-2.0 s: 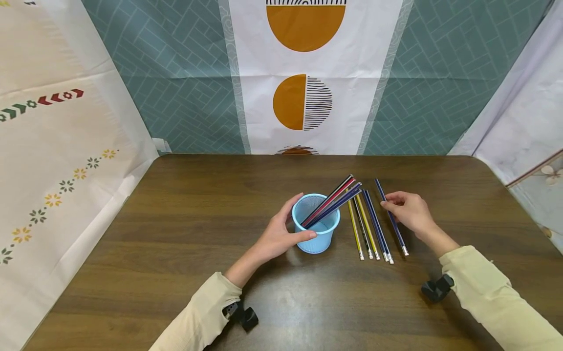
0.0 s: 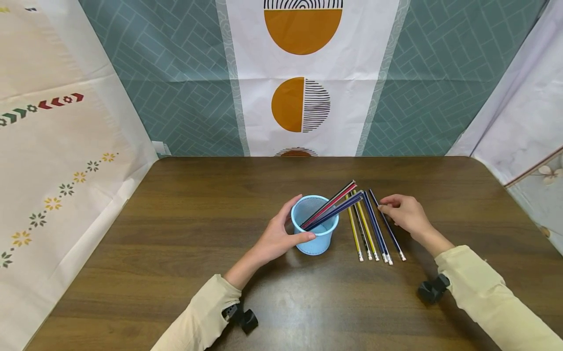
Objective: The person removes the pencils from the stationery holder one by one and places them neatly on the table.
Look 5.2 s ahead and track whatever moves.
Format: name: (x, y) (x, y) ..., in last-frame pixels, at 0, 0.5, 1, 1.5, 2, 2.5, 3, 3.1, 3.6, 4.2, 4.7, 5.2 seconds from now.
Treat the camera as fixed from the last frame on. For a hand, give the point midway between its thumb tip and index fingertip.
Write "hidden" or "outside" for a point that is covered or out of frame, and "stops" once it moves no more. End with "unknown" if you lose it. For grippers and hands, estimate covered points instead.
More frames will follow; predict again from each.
navy pencil with white stripes: (334, 212) (334, 212) (334, 212) (334, 212) (334, 212) (333, 212) (335, 212) (337, 211) (342, 209) (352, 203) (356, 200) (362, 189)
right hand: (379, 205) (369, 205) (352, 210) (342, 215) (340, 212) (340, 211) (341, 210) (342, 209) (349, 205) (360, 197) (366, 192) (370, 174)

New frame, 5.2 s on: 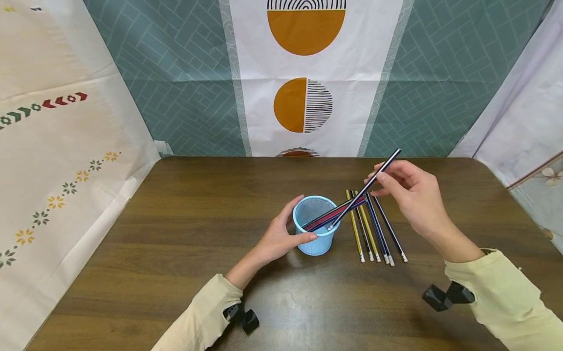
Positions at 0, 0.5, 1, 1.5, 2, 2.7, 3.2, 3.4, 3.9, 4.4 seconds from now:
navy pencil with white stripes: (365, 189) (375, 193) (379, 197) (375, 203) (380, 207) (390, 212) (399, 216) (400, 217) (403, 220) (401, 223)
right hand: (372, 175) (376, 170) (374, 172) (368, 180) (372, 183) (380, 187) (387, 193) (388, 195) (390, 200) (389, 203)

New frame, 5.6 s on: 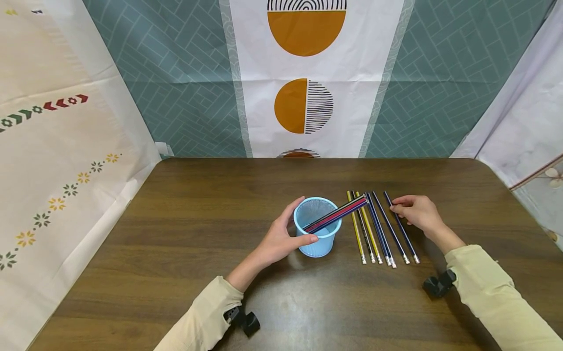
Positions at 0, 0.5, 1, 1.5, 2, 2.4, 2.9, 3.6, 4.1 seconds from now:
right hand: (390, 206) (392, 205) (387, 201) (374, 203) (360, 209) (357, 214) (348, 219) (341, 218) (343, 217)

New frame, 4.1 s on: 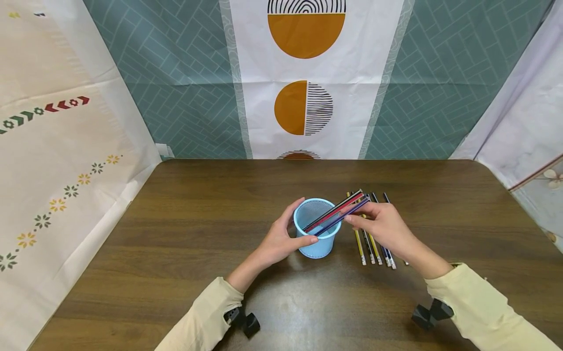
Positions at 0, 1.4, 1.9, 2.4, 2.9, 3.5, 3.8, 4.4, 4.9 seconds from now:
purple-blue pencil: (342, 217) (368, 195) (383, 187) (392, 190) (397, 195) (401, 206) (404, 210) (410, 217) (411, 223)
right hand: (343, 218) (373, 187) (384, 177) (389, 169) (389, 171) (394, 181) (395, 185) (399, 194) (399, 201)

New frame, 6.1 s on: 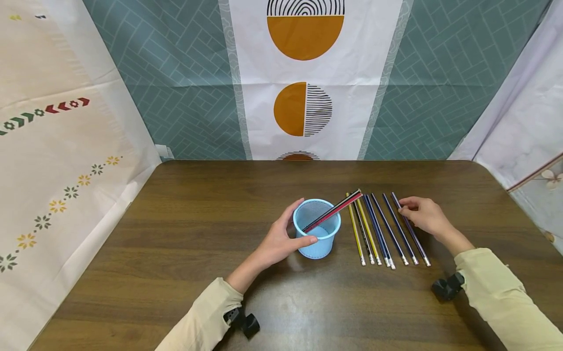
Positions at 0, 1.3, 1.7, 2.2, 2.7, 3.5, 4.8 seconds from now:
right hand: (398, 207) (394, 203) (381, 201) (364, 206) (347, 209) (337, 209) (345, 208)

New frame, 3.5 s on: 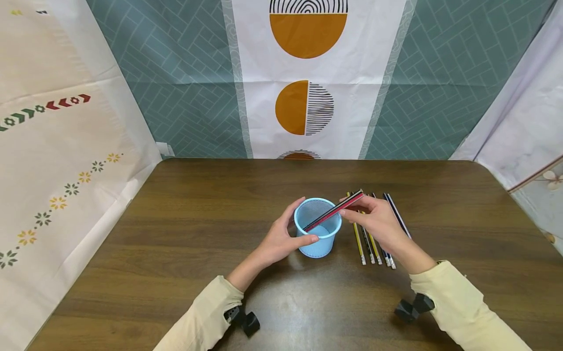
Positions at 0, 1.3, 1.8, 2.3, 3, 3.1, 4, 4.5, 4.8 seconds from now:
red pencil: (336, 213) (341, 212) (345, 211) (348, 206) (361, 196) (364, 196) (382, 200) (385, 201) (392, 202)
right hand: (338, 208) (346, 207) (352, 207) (359, 202) (372, 186) (373, 185) (379, 178) stops

